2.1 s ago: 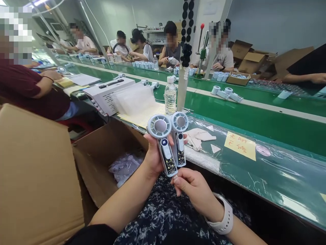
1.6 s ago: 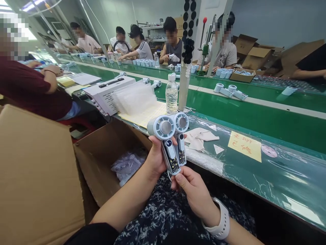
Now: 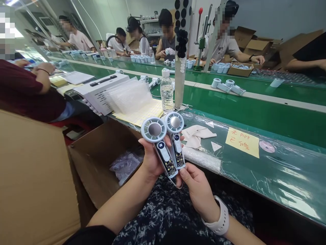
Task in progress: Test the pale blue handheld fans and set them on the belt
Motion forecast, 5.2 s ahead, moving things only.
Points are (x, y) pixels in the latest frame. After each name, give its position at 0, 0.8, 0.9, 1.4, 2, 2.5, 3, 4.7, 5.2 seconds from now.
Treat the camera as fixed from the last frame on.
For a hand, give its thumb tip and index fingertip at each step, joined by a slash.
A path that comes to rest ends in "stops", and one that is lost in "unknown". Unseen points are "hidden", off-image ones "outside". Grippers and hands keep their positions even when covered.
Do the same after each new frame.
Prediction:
pale blue handheld fan: (160, 144) (175, 155) (181, 161) (185, 165) (183, 160) (181, 157) (180, 159) (178, 163) (195, 166)
pale blue handheld fan: (176, 137) (186, 143) (193, 142) (194, 139) (192, 137) (182, 133) (183, 134) (188, 156) (205, 166)
white charging cable: (177, 185) (225, 154) stops
left hand: (141, 139)/(169, 147) (161, 147)/(184, 158) (171, 151)/(192, 157) (184, 162)/(203, 165) (179, 158)/(200, 163) (190, 167)/(190, 164) (188, 171)/(190, 169) (166, 152)/(183, 160) (184, 160)/(199, 169)
right hand: (179, 166)/(178, 179) (200, 156)/(202, 156) (185, 167)/(192, 172) (188, 170)/(198, 174) (190, 167)/(194, 168) (187, 168)/(190, 173) (187, 168)/(192, 178) unknown

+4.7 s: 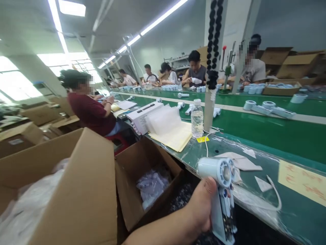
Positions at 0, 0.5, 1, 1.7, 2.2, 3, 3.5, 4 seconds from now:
pale blue handheld fan: (220, 194) (242, 202) (252, 212) (254, 212) (254, 209) (252, 210) (246, 206) (250, 208)
pale blue handheld fan: (232, 187) (256, 206) (272, 205) (261, 179) (256, 177) (257, 179) (253, 175) (260, 179)
left hand: (207, 178)/(223, 191) (229, 192)/(246, 208) (242, 194)/(257, 217) (263, 215)/(271, 223) (285, 234)/(263, 208) (274, 228)/(265, 221) (256, 213)/(262, 224) (248, 207)/(265, 223)

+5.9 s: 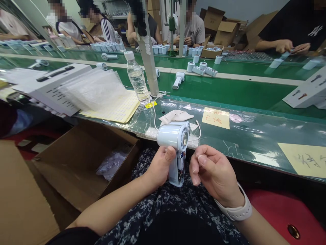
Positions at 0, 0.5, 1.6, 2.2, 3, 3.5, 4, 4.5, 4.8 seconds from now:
pale blue handheld fan: hidden (176, 151) (176, 152) (176, 153) (176, 153) (176, 153) (177, 152) (167, 146) (153, 143)
pale blue handheld fan: hidden (186, 126) (186, 127) (186, 128) (186, 128) (187, 128) (187, 128) (176, 136) (163, 137)
right hand: (197, 154)/(197, 160) (198, 157)/(201, 163) (206, 155)/(203, 168) (207, 159)/(212, 179) (203, 162)/(202, 177) (203, 163)/(210, 186) (202, 163)/(200, 182) (197, 145)/(199, 166) (184, 121)/(182, 116)

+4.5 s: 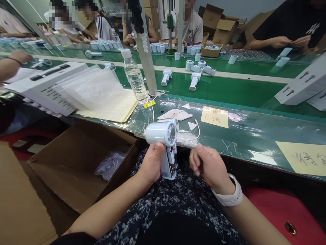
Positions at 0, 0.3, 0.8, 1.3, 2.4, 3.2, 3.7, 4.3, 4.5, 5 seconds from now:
pale blue handheld fan: (165, 146) (152, 143) (144, 133) (150, 130) (154, 132) (164, 121) (154, 82) (163, 131) (170, 132) (164, 133)
pale blue handheld fan: (174, 136) (161, 137) (155, 128) (161, 126) (165, 127) (190, 111) (210, 117) (195, 132) (197, 135) (193, 134)
white cloth: (174, 114) (173, 118) (171, 117) (173, 116) (176, 118) (145, 112) stops
left hand: (159, 143)/(172, 150) (141, 138)/(159, 144) (128, 122)/(153, 136) (136, 120)/(158, 134) (139, 121)/(161, 135) (163, 117)/(170, 118) (154, 85)/(159, 88) (173, 145)/(173, 129) (177, 147)/(177, 131) (172, 149)/(173, 129)
right hand: (196, 145)/(199, 166) (183, 120)/(181, 115) (180, 112)/(189, 121) (180, 109)/(187, 124) (181, 109)/(185, 96) (186, 118)/(189, 113) (206, 124)/(204, 121) (192, 143)/(189, 131) (194, 146)/(190, 133) (191, 143)/(187, 137)

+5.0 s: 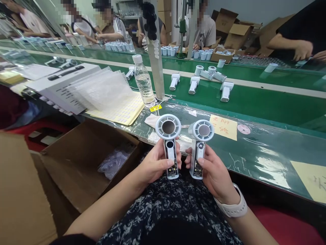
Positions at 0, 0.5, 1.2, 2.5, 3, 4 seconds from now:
pale blue handheld fan: (170, 144) (164, 144) (169, 143) (175, 152) (172, 149) (179, 149)
pale blue handheld fan: (200, 146) (202, 148) (201, 148) (204, 157) (206, 156) (203, 153)
left hand: (176, 163)/(179, 140) (172, 152)/(175, 140) (175, 153)/(175, 145) (182, 168)/(182, 149) (171, 144)/(179, 147) (178, 151)/(175, 145)
right hand: (197, 156)/(192, 148) (200, 154)/(194, 148) (199, 153)/(194, 146) (208, 148)/(197, 154) (212, 149)/(202, 149) (211, 146)/(212, 138)

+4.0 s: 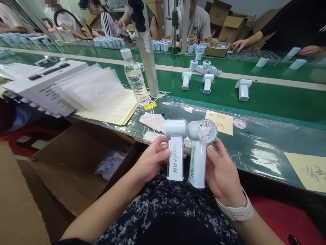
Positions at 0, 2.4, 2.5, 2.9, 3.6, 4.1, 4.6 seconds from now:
pale blue handheld fan: (175, 148) hidden hidden (257, 115) outside stops
pale blue handheld fan: (200, 151) (202, 151) (224, 141) (269, 121) outside stops
pale blue handheld fan: (243, 89) (243, 89) (243, 89) (243, 89) (269, 78) (243, 78) (176, 85)
pale blue handheld fan: (208, 83) (208, 83) (208, 83) (208, 83) (208, 83) (251, 52) (164, 93)
left hand: (174, 150)/(171, 144) (175, 180)/(180, 135) (197, 172)/(187, 127) (193, 128)/(190, 116) (165, 120)/(167, 122) (164, 123)/(167, 126) (157, 102)/(163, 102)
right hand: (207, 144)/(208, 135) (193, 152)/(207, 124) unknown

